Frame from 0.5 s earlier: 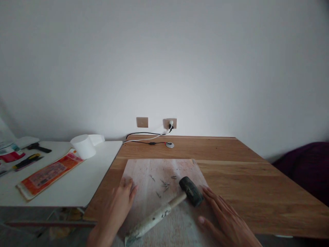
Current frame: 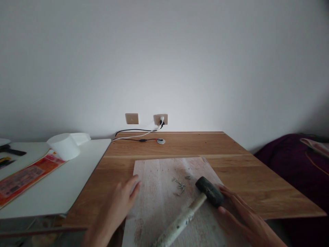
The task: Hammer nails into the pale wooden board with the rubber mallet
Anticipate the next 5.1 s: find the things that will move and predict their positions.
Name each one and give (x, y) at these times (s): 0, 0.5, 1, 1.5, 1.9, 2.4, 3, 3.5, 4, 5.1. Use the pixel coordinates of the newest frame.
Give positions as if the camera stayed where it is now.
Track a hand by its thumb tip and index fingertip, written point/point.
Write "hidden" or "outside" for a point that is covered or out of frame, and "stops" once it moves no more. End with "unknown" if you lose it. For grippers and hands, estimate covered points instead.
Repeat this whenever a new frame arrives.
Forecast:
black rubber mallet with wooden handle: (209, 192) (209, 192) (211, 194) (208, 160) (183, 171) (166, 181) stops
small metal nail: hidden hidden (177, 179) (149, 166) (151, 169) (150, 170) (153, 170) stops
left hand: (138, 184)/(141, 180) (174, 182)/(179, 184) (170, 181)/(175, 181) (146, 173)/(150, 168) (147, 175)/(152, 172) (147, 173)/(151, 173) (150, 173)/(154, 172) stops
right hand: (223, 208)/(219, 191) (192, 216)/(187, 201) (195, 207)/(197, 217) (192, 185)/(204, 179) (183, 199)/(185, 193) (175, 210)/(173, 194) (175, 204)/(175, 205) (168, 189)/(170, 197) (168, 187)/(170, 194) (168, 187)/(169, 192)

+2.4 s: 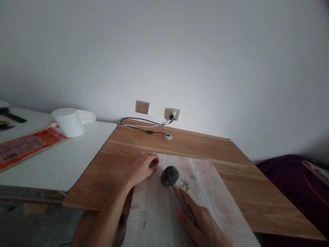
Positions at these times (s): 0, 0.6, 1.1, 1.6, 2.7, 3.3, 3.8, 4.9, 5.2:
black rubber mallet with wooden handle: (170, 176) (170, 176) (170, 176) (171, 174) (172, 174) (172, 175) (172, 174) (171, 156) (170, 158)
left hand: (153, 166)/(158, 166) (156, 166)/(160, 165) (156, 164)/(160, 165) (156, 165)/(159, 166) (157, 164)/(158, 165) (157, 163)/(158, 165) (157, 165)/(158, 166) (153, 164)/(160, 149) (154, 164)/(159, 148)
right hand: (181, 207)/(177, 191) (182, 202)/(180, 202) (174, 185)/(175, 193) (175, 184)/(176, 191) (175, 184)/(174, 188) (175, 184)/(174, 188) (175, 184)/(175, 189) (172, 165)/(172, 169) (170, 167)/(170, 171)

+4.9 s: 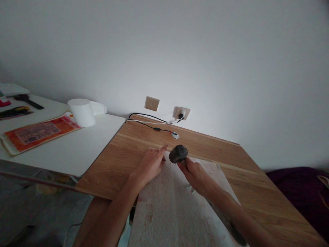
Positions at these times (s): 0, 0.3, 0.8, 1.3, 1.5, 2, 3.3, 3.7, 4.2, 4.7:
black rubber mallet with wooden handle: (178, 154) (177, 156) (174, 155) (178, 160) (174, 157) (178, 159) (180, 162) (173, 152) (180, 163) (175, 155)
left hand: (160, 160)/(168, 146) (161, 161)/(167, 145) (161, 160)/(168, 146) (161, 161)/(167, 146) (160, 161)/(166, 144) (161, 160)/(168, 144) (162, 162)/(166, 140) (154, 155)/(160, 143) (157, 155)/(161, 150) (155, 155)/(161, 151)
right hand: (179, 163)/(179, 167) (178, 165)/(177, 169) (176, 164)/(175, 168) (179, 167)/(179, 173) (176, 165)/(176, 168) (179, 167)/(179, 171) (183, 170)/(183, 176) (174, 162)/(174, 166) (183, 171)/(184, 178) (176, 163)/(175, 168)

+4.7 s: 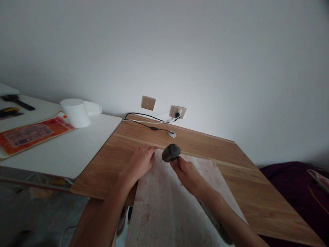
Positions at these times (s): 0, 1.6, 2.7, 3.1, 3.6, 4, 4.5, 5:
black rubber mallet with wooden handle: (171, 153) (196, 162) (197, 162) (197, 162) (196, 162) (197, 162) (197, 162) (179, 153)
small metal nail: hidden (189, 173) (169, 157) stops
left hand: (152, 154)/(158, 149) (183, 173)/(188, 176) (166, 159)/(170, 161) (166, 160)/(170, 162) (167, 160)/(171, 162) (166, 161)/(170, 162) (164, 161)/(173, 156) (167, 160)/(173, 151)
right hand: (173, 161)/(172, 166) (198, 170)/(195, 174) (198, 170)/(196, 173) (198, 170)/(196, 173) (198, 170)/(196, 174) (198, 170)/(196, 172) (197, 170)/(195, 174) (181, 162)/(179, 165)

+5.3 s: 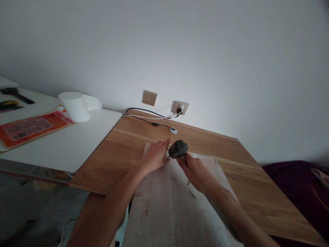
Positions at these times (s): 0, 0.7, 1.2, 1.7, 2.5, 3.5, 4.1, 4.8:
black rubber mallet with wooden handle: (178, 150) (183, 150) (186, 151) (185, 157) (184, 155) (183, 143) (188, 150) (205, 159)
left hand: (168, 158)/(172, 140) (166, 156)/(174, 142) (168, 159)/(172, 142) (168, 156)/(175, 144) (166, 157)/(173, 144) (166, 156)/(175, 142) (166, 158)/(171, 142) (166, 156)/(178, 148)
right hand: (179, 159)/(177, 162) (184, 159)/(183, 164) (185, 160)/(184, 164) (187, 164)/(186, 170) (186, 163)/(184, 167) (184, 152)/(183, 156) (189, 159)/(189, 164) (207, 166)/(206, 169)

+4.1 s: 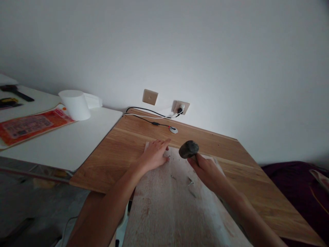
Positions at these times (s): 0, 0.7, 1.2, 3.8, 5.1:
black rubber mallet with wooden handle: (189, 150) (205, 159) hidden hidden (187, 154)
small metal nail: (174, 178) (174, 178) (173, 176) (175, 154) (174, 157)
left hand: (167, 158)/(172, 141) (167, 155)/(179, 148) (170, 177)/(174, 177) (175, 158)/(176, 159) (172, 158)/(179, 139)
right hand: (190, 159)/(190, 164) (207, 165)/(206, 169) unknown

